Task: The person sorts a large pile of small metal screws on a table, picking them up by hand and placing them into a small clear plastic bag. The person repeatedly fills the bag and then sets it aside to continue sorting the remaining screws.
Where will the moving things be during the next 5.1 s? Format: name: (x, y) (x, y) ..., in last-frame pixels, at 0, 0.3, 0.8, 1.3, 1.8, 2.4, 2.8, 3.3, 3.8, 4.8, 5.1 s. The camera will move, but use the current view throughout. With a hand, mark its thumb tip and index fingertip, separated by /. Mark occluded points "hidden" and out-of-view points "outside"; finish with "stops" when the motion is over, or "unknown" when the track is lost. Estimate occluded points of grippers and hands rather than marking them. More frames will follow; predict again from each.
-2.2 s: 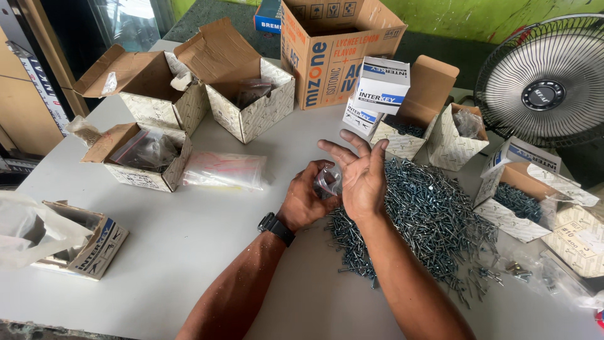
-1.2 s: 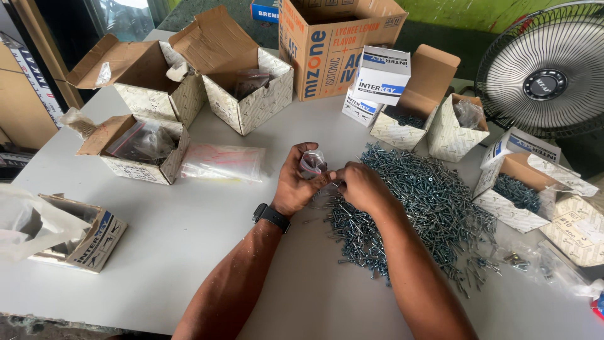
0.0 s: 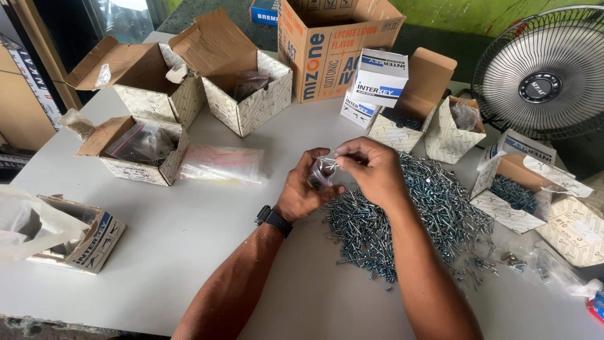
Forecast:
pinch of small metal screws: hidden hidden hidden hidden hidden (349, 164) (334, 165) (330, 164) (327, 163) hidden hidden
right hand: (338, 161)/(338, 152) (339, 160)/(335, 153) (338, 157)/(330, 149) (343, 179)/(346, 166) (335, 186)/(338, 189) (351, 162)/(351, 154) (339, 162)/(340, 153) (332, 163)/(334, 155) (328, 163)/(329, 152) (336, 197)/(339, 195) (348, 192)/(346, 189)

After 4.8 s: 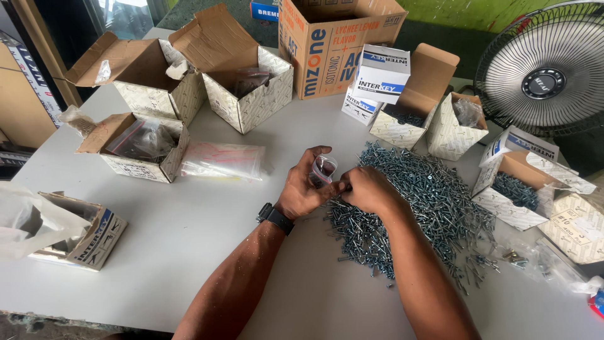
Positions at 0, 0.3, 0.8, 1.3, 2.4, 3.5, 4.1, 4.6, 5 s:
pinch of small metal screws: hidden (347, 187) (341, 160) (331, 162) hidden hidden hidden hidden hidden
left hand: (343, 187)/(329, 149) (342, 188)/(329, 151) (343, 190)/(331, 152) (345, 188)/(333, 153) (339, 191)/(329, 150) (326, 165)/(320, 156) (330, 168)/(327, 165) (320, 159)/(319, 159) (315, 165)/(314, 164)
right hand: (337, 194)/(340, 192) (349, 189)/(347, 186) (344, 158)/(346, 148) (334, 161)/(337, 151) (329, 180)/(331, 172) (339, 165)/(336, 156) (337, 167)/(334, 165) (343, 159)/(343, 156) (339, 168)/(337, 167)

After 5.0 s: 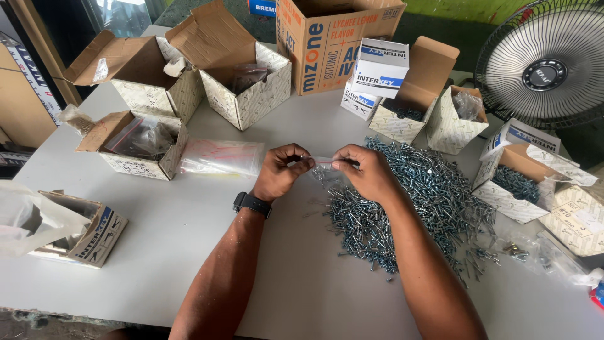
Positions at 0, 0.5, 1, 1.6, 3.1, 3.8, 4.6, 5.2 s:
small clear plastic zip bag: (323, 169) (319, 171) (319, 170) (324, 156) hidden hidden hidden hidden
left hand: (313, 161)/(312, 160) (311, 161)/(314, 158) (320, 182)/(320, 159) (334, 160)/(326, 161) (310, 92)/(318, 84) (335, 172)/(337, 160) (240, 132)/(244, 118) (255, 130)/(260, 123)
right hand: (338, 164)/(336, 163) (332, 164)/(326, 162) (331, 173)/(324, 164) (325, 175)/(324, 157) (347, 15)/(341, 12) (352, 218)/(358, 182) (277, 180)/(273, 165) (284, 163)/(285, 160)

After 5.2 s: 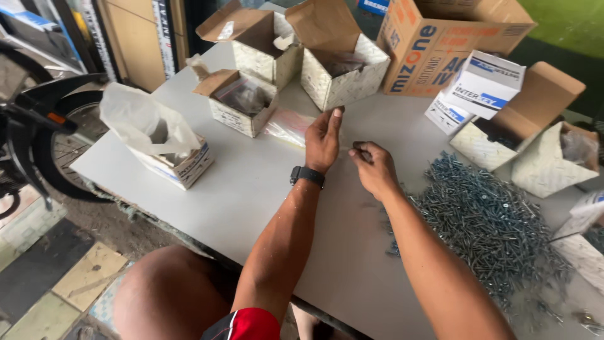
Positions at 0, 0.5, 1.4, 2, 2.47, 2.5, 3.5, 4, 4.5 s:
small clear plastic zip bag: hidden (412, 172) (424, 193) (428, 196) (426, 194) (427, 194) (421, 198) stops
left hand: (338, 109)/(342, 106) (400, 142)/(398, 141) (433, 183)/(440, 170) (427, 211)/(453, 176) (434, 223)/(451, 172) (433, 222)/(452, 174) (420, 216)/(439, 187) (422, 215)/(441, 185) (420, 216)/(434, 188)
right hand: (351, 150)/(352, 148) (428, 173)/(432, 174) (438, 190)/(440, 179) (432, 191)/(438, 197) (428, 194)/(436, 191) (426, 194)/(435, 193) (432, 197)/(439, 196) (430, 199)/(428, 194) (433, 202)/(424, 194)

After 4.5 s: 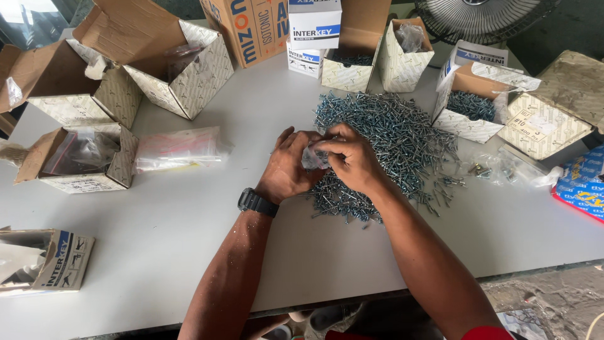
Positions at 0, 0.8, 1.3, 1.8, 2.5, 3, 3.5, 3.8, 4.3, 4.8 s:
handful of small metal screws: hidden hidden hidden hidden hidden (390, 143) (401, 147) (407, 150) (383, 150) (374, 160)
right hand: (329, 151)/(317, 149) (353, 139)/(349, 123) (379, 163)/(375, 150) (382, 148)/(378, 145) (367, 158)/(366, 155) (397, 126)/(384, 137) (368, 162)/(369, 159) (404, 137)/(402, 135) (379, 158)/(376, 149) (374, 163)/(371, 157)

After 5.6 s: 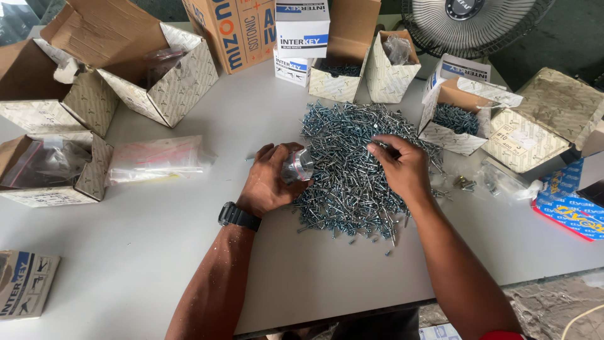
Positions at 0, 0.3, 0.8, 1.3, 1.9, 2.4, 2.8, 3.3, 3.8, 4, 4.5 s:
handful of small metal screws: (380, 145) (385, 146) (392, 146) (399, 147) (366, 173) (398, 155) (371, 170) (372, 164) (399, 149) (401, 148) (372, 168)
right hand: (369, 149)/(372, 144) (364, 175)/(372, 163) (371, 159)/(374, 163) (408, 138)/(404, 142) (361, 179)/(360, 174) (404, 141)/(395, 144) (369, 177)/(363, 166) (368, 168)/(366, 167) (400, 129)/(397, 139) (409, 130)/(400, 136) (371, 168)/(369, 164)

